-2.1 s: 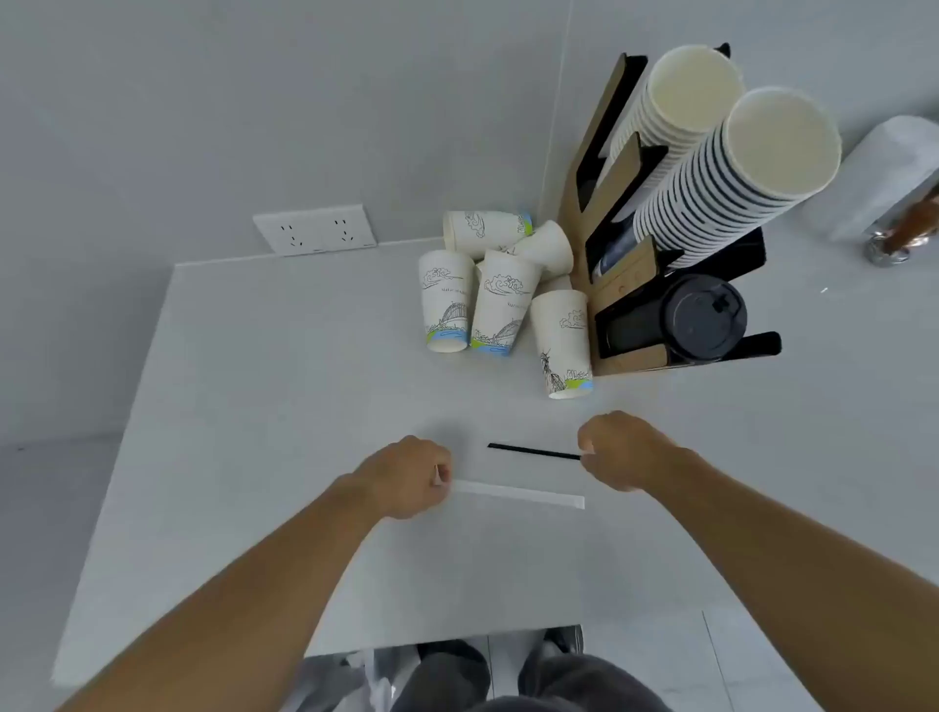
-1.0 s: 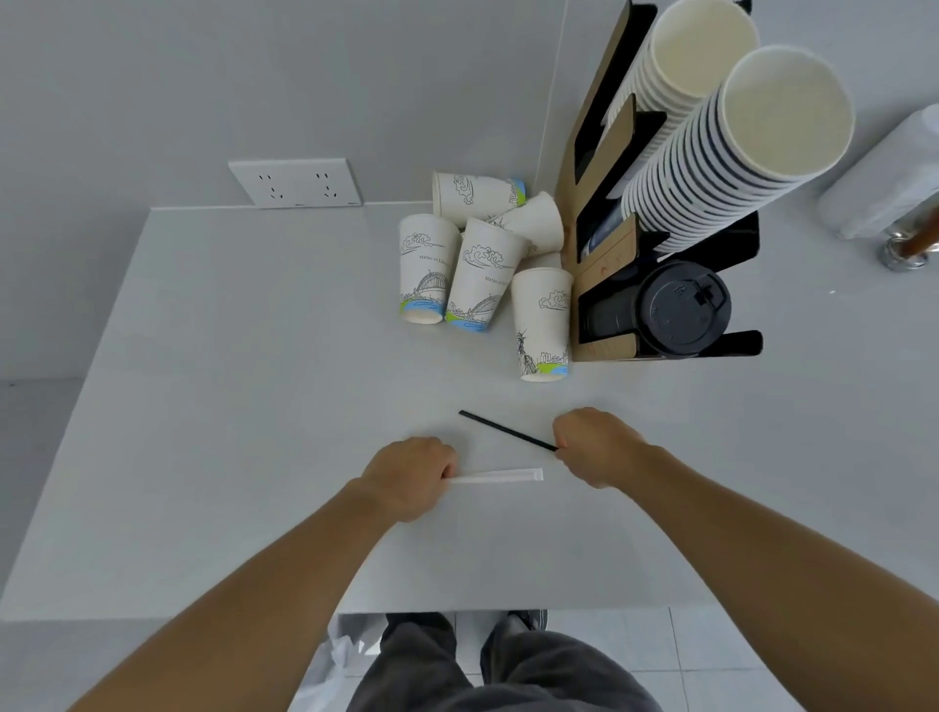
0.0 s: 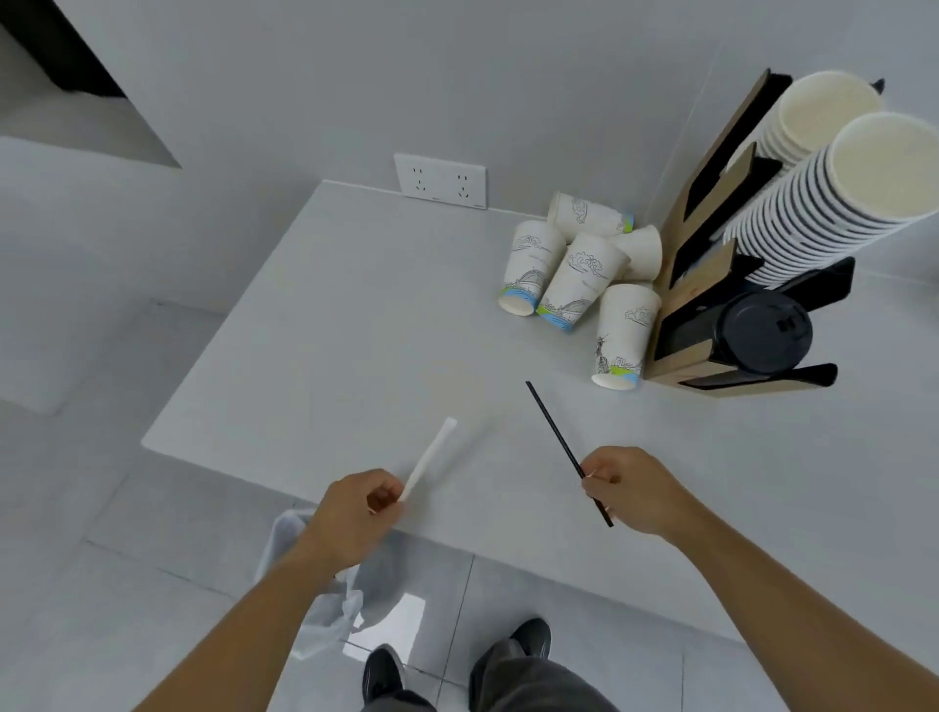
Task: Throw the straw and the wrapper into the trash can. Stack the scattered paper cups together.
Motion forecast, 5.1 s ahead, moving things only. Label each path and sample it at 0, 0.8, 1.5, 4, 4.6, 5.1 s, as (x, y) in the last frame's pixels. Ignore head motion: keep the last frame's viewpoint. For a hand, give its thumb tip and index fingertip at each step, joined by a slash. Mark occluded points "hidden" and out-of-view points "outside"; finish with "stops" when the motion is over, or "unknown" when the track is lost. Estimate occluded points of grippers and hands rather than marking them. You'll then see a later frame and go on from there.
black straw: (569, 454) (338, 522) (302, 575) (347, 578) stops
white straw wrapper: (425, 461) (139, 594) (172, 663) (335, 588) stops
left hand: (395, 511)/(398, 512) (73, 688)/(64, 697) outside (305, 617)/(301, 617) (247, 640)/(254, 640) (110, 673)/(129, 665)
right hand: (589, 484)/(581, 486) (311, 578)/(303, 576) (279, 602)/(263, 601) (330, 578)/(343, 573) (289, 571)/(293, 577) (214, 562)/(208, 569)

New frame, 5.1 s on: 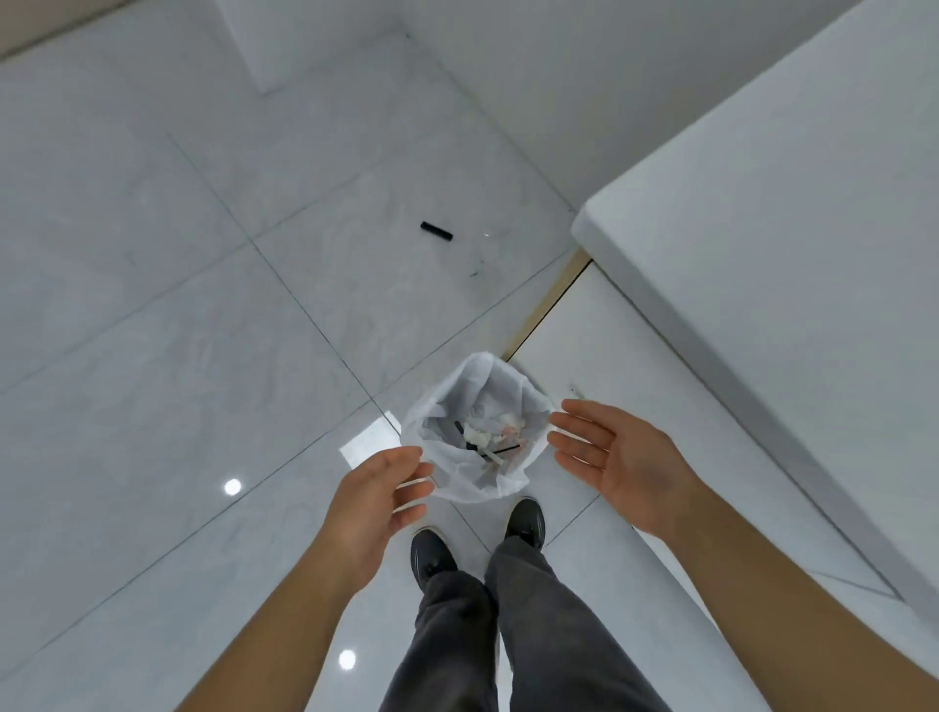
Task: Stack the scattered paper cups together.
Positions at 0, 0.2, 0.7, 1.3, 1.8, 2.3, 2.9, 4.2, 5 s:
left hand: (415, 454)/(426, 454) (392, 439)/(406, 433) (508, 375)/(538, 371) outside outside outside outside outside outside
right hand: (582, 413)/(560, 412) (638, 420)/(604, 412) outside unknown

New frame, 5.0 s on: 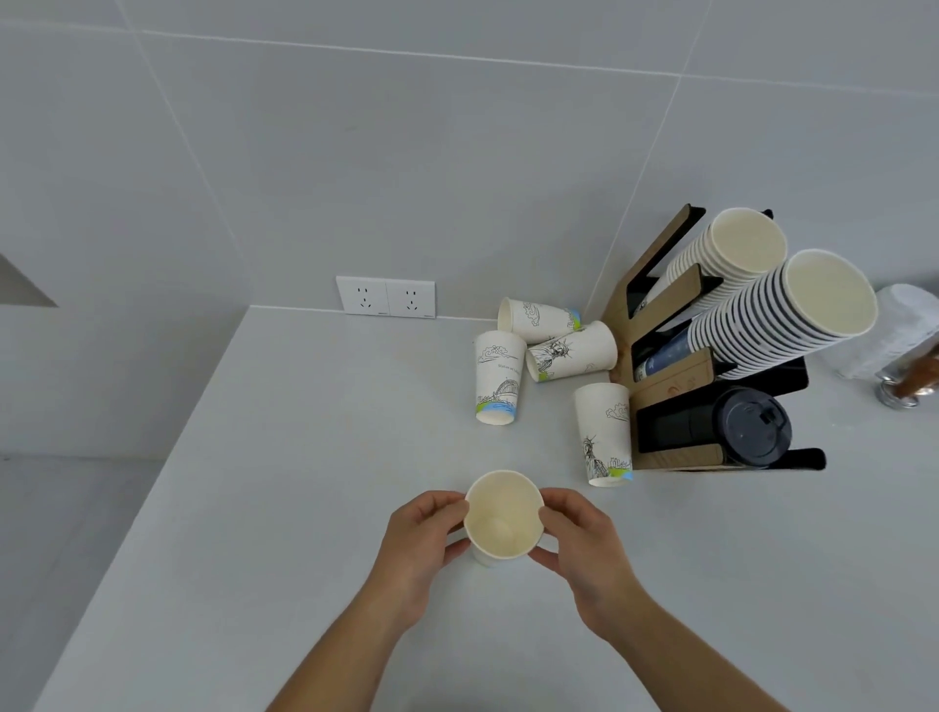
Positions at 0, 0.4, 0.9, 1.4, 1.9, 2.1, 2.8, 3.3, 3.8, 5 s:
white printed paper cup: (499, 377) (499, 377) (499, 377) (499, 377) (498, 379) (496, 381) (499, 355) (519, 388) (519, 468) (508, 516)
left hand: (465, 508)/(473, 511) (463, 508)/(475, 503) (445, 442)/(454, 440) (462, 385)/(466, 385) (484, 376)/(493, 371) (482, 376)/(490, 371) (478, 360)/(474, 332) (495, 430)/(486, 356) (489, 519)/(488, 439) (474, 507)/(488, 477)
right hand: (541, 518)/(525, 505) (542, 513)/(521, 497) (556, 435)/(544, 421) (526, 384)/(525, 380) (513, 380)/(507, 375) (511, 380)/(506, 378) (520, 352)/(525, 334) (530, 421)/(552, 361) (523, 520)/(545, 442) (547, 522)/(525, 491)

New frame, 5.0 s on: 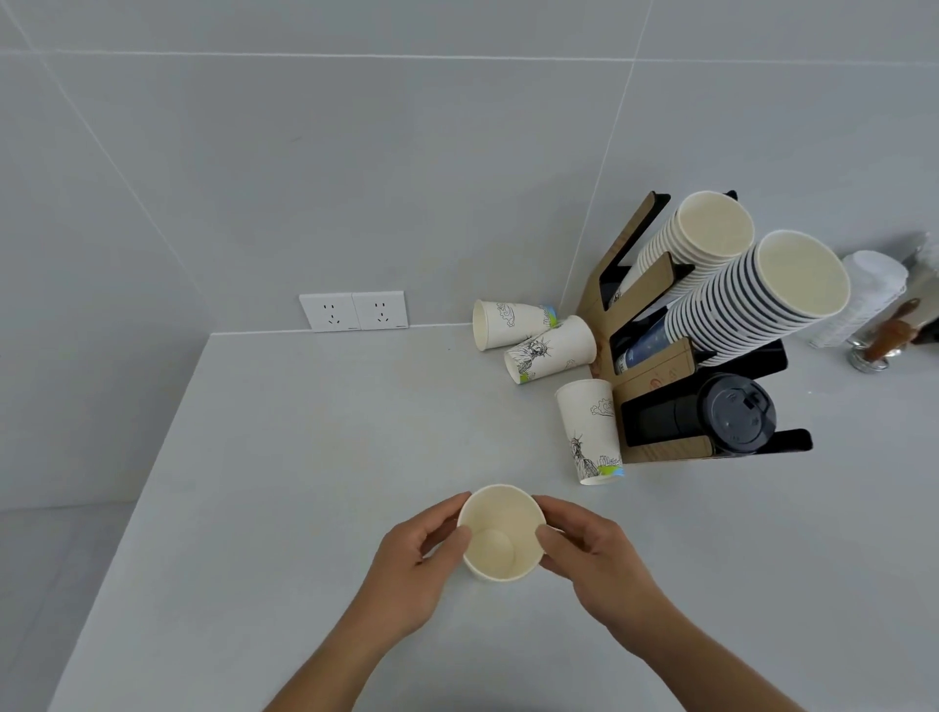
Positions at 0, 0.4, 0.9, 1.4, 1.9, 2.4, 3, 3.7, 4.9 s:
white printed paper cup: (591, 430) (591, 430) (591, 430) (591, 430) (585, 422) (566, 425) (543, 396) (521, 396) (504, 509)
left hand: (465, 529)/(477, 495) (464, 530)/(477, 499) (453, 485)/(462, 466) (526, 424)/(533, 420) (562, 418)/(556, 414) (547, 401)/(551, 406) (501, 367)/(513, 370) (448, 351)/(479, 373) (459, 507)/(461, 501)
right hand: (542, 536)/(516, 506) (542, 532)/(516, 507) (571, 485)/(564, 468) (590, 426)/(599, 403) (581, 421)/(599, 402) (573, 418)/(576, 411) (563, 378)/(565, 364) (579, 356)/(567, 395) (557, 510)/(536, 499)

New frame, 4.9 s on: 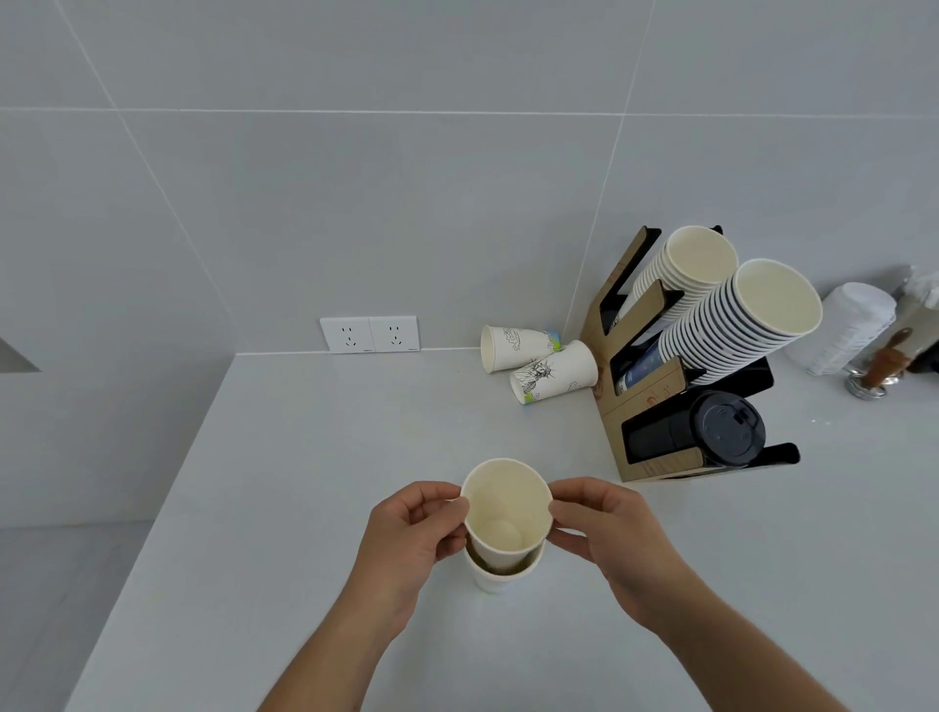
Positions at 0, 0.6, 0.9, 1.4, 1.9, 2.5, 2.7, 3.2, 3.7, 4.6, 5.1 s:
white printed paper cup: (506, 515) (506, 539) (507, 540) (506, 560) stops
white printed paper cup: (555, 373) (555, 373) (555, 373) (555, 373) (555, 373) (560, 363) (561, 373) (546, 382) (532, 370) (515, 438) (509, 507)
left hand: (464, 506)/(465, 501) (469, 531)/(469, 515) (467, 531)/(473, 516) (449, 505)/(460, 500) (473, 404)/(477, 411) (544, 369)/(539, 371) (544, 369)/(536, 374) (533, 376)/(531, 374) (511, 343)/(516, 358) (459, 404)/(476, 437) (457, 499)/(468, 506)
right hand: (555, 512)/(535, 501) (547, 526)/(531, 512) (547, 527)/(523, 510) (557, 513)/(538, 499) (557, 424)/(552, 420) (553, 385)/(551, 386) (555, 387)/(549, 385) (548, 394)/(539, 390) (579, 331)/(547, 373) (573, 406)/(550, 426) (560, 480)/(536, 475)

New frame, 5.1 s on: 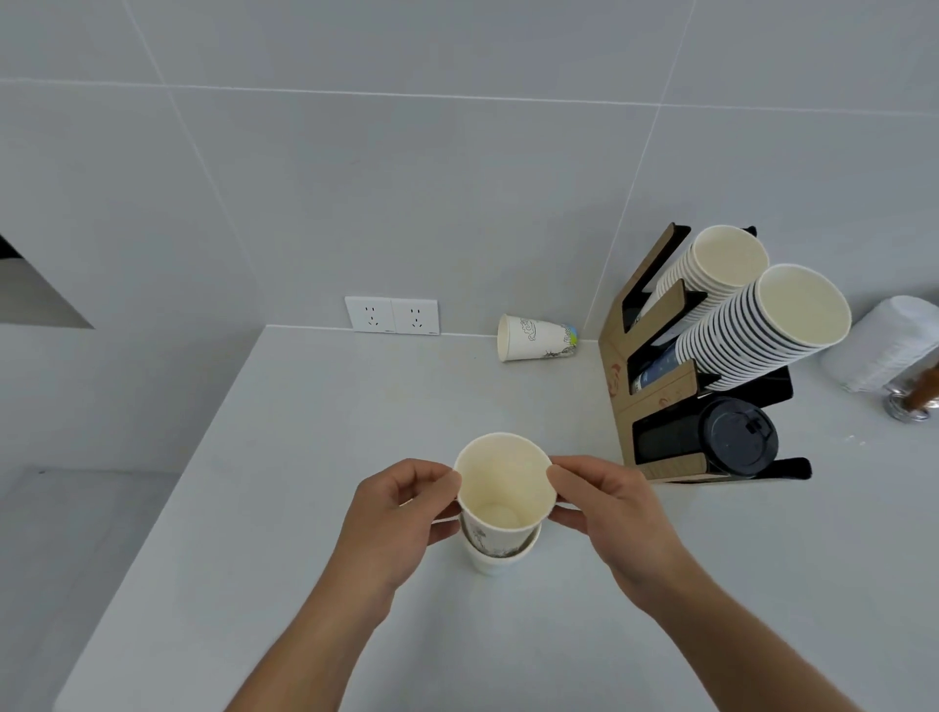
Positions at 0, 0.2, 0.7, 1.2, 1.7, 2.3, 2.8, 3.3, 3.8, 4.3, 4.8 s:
white printed paper cup: (503, 493) (502, 508) (504, 517) stops
white printed paper cup: (537, 339) (537, 339) (537, 339) (537, 339) (537, 339) (537, 339) (526, 337) (525, 341) (508, 334) (511, 334) (520, 396)
left hand: (451, 480)/(461, 488) (452, 496)/(461, 501) (463, 507)/(468, 497) (465, 507)/(478, 492) (447, 459)/(455, 451) (491, 383)/(497, 385) (501, 356)/(507, 358) (505, 354)/(512, 350) (488, 344)/(493, 345) (472, 334)/(482, 339) (458, 400)/(473, 411)
right hand: (554, 471)/(530, 464) (544, 487)/(526, 487) (537, 504)/(528, 506) (539, 502)/(523, 497) (539, 454)/(531, 438) (527, 358)/(531, 352) (517, 320)/(523, 313) (517, 323)/(523, 322) (512, 315)/(518, 313) (537, 305)/(528, 288) (577, 378)/(561, 363)

